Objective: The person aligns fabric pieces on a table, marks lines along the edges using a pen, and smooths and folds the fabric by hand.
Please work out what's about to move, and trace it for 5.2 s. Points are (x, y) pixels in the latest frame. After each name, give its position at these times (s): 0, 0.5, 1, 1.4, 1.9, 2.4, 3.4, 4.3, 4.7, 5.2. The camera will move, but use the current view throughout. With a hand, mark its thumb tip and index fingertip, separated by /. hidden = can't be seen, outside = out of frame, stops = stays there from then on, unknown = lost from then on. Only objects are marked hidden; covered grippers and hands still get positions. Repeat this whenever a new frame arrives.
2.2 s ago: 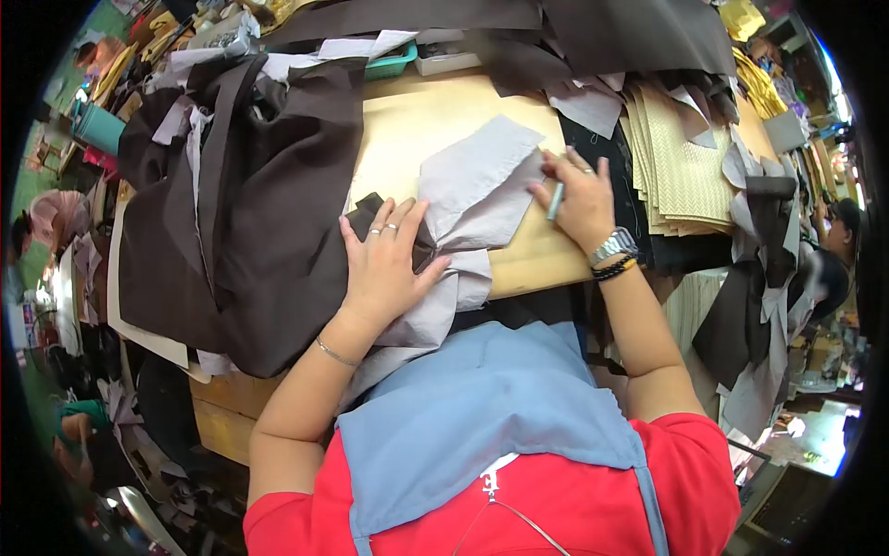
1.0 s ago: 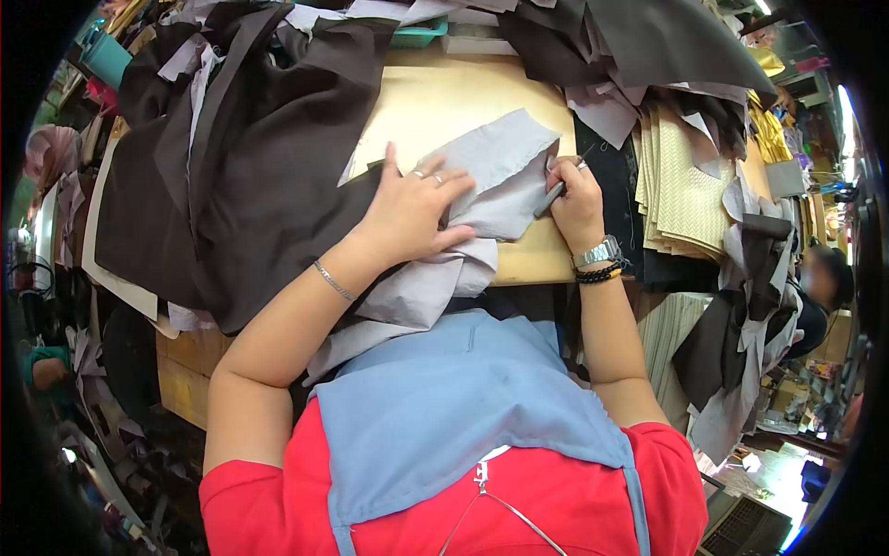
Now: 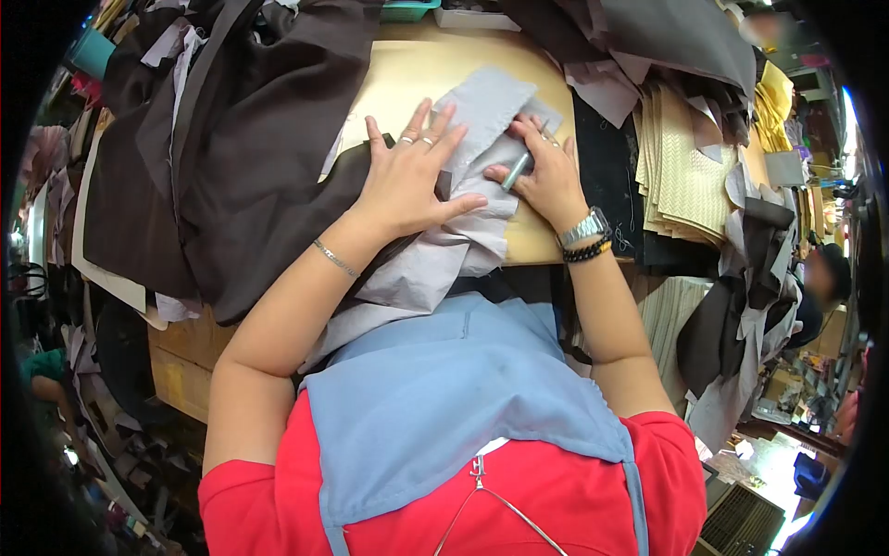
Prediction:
gray-green pen tool: (517, 170) (594, 165) (516, 178) (509, 182) (530, 157) (519, 167) (525, 125) (523, 150) (531, 136) (537, 109)
left hand: (477, 211)/(456, 122) (465, 213)/(428, 121) stops
right hand: (485, 174)/(513, 128) (550, 136)/(538, 114) (473, 187)/(475, 182) (470, 184)/(472, 180) (489, 154)/(491, 148) (476, 170)/(478, 164) (492, 132)/(496, 128) (482, 155)/(485, 149) (495, 135)/(498, 128) (505, 107)/(508, 103)

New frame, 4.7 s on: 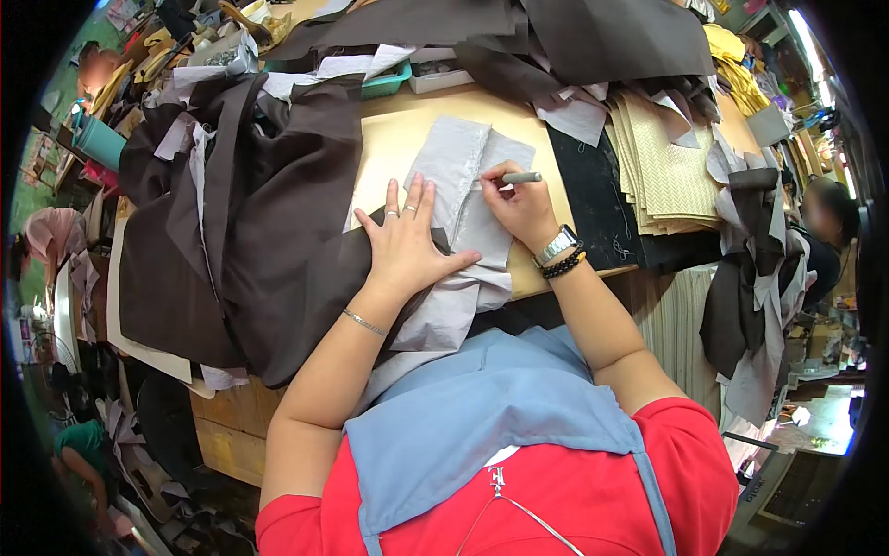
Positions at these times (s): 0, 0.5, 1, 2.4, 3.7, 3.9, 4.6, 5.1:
gray-green pen tool: (514, 178) (515, 151) (529, 162) (511, 167) (530, 141) (529, 140) (516, 140) (510, 128)
right hand: (483, 185)/(484, 177) (487, 157)/(489, 152) (491, 169)/(496, 166) (483, 174)/(484, 168) (493, 149)/(499, 146) (494, 147)/(499, 145) (487, 147)/(491, 141) (488, 137)/(490, 132)

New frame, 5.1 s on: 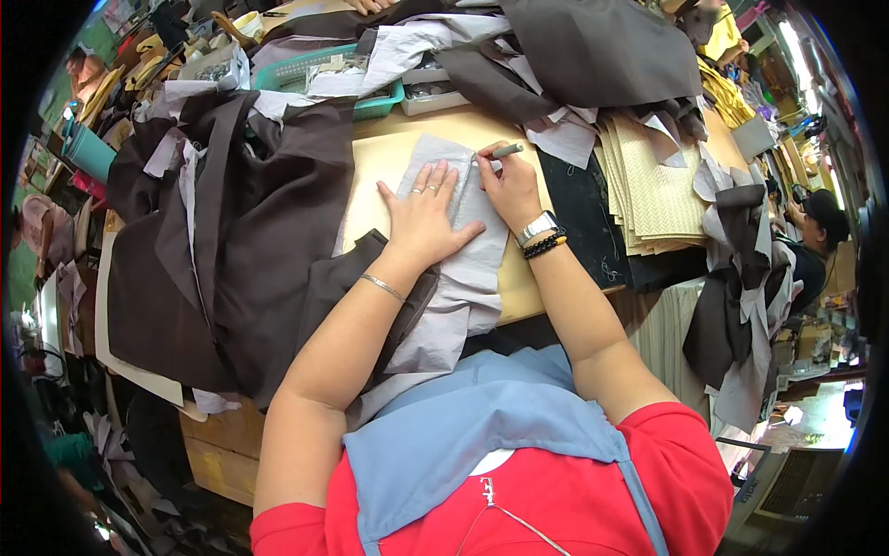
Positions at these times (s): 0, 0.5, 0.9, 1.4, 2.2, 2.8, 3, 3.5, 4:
gray-green pen tool: (501, 153) (522, 133) (514, 159) (510, 161) (568, 168) stops
right hand: (479, 161)/(481, 156) (498, 135)/(500, 135) (481, 169)/(486, 166) (479, 171)/(480, 166) (494, 205)/(488, 186) (492, 205)/(486, 187) (491, 206)/(484, 186) (489, 209)/(482, 193) (488, 208)/(485, 197)

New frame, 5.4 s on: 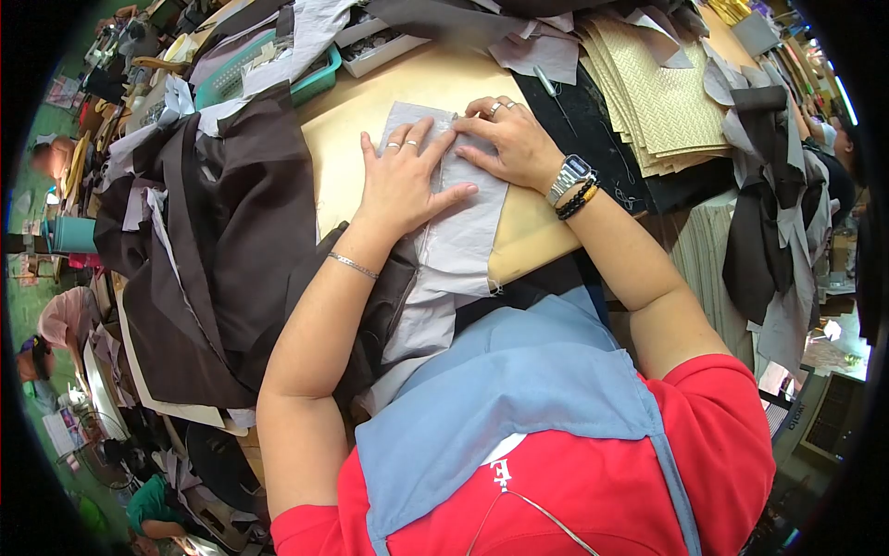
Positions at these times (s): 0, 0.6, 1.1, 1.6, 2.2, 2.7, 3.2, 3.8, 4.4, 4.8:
light gray fabric with seam: (447, 207) (449, 208) (446, 211) (444, 209) (443, 208) (446, 210) (446, 209) (442, 214) (440, 216) (434, 219)
left hand: (470, 192)/(449, 132) (469, 195)/(447, 146) (458, 205)/(436, 163) (456, 207)/(430, 168) (457, 208)/(431, 169) (456, 210)/(438, 170) (448, 219)/(435, 183) (447, 245)/(429, 210) (445, 270)/(421, 239) (444, 281)/(421, 254)
right hand: (461, 151)/(460, 129) (464, 156)/(455, 129) (464, 168)/(450, 151) (468, 162)/(452, 158) (470, 164)/(454, 167) (465, 161)/(449, 153) (463, 171)/(444, 166) (462, 190)/(442, 185) (467, 203)/(438, 196) (469, 213)/(437, 205)

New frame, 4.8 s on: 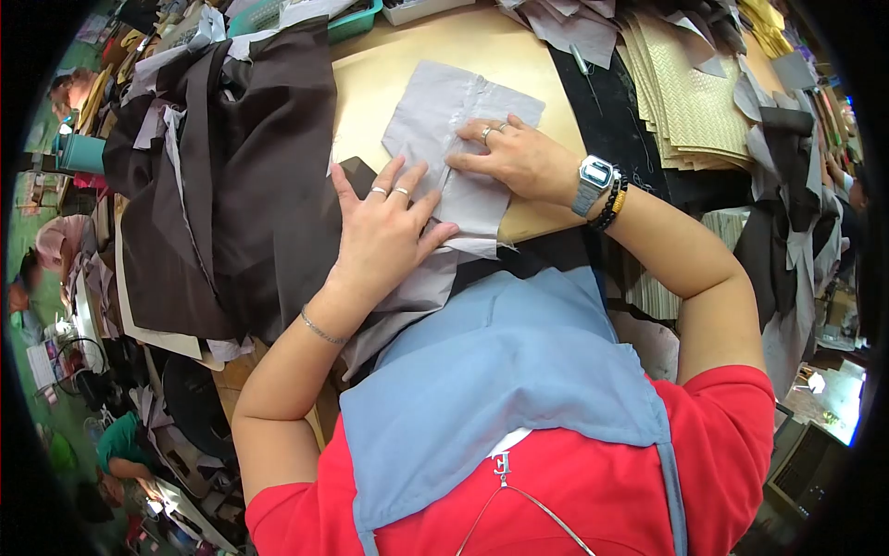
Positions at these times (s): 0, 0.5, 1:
left hand: (451, 228)/(432, 199) (443, 237)/(426, 213) (430, 241)/(415, 210)
right hand: (486, 168)/(455, 155) (484, 199)/(443, 177) (485, 233)/(432, 198)

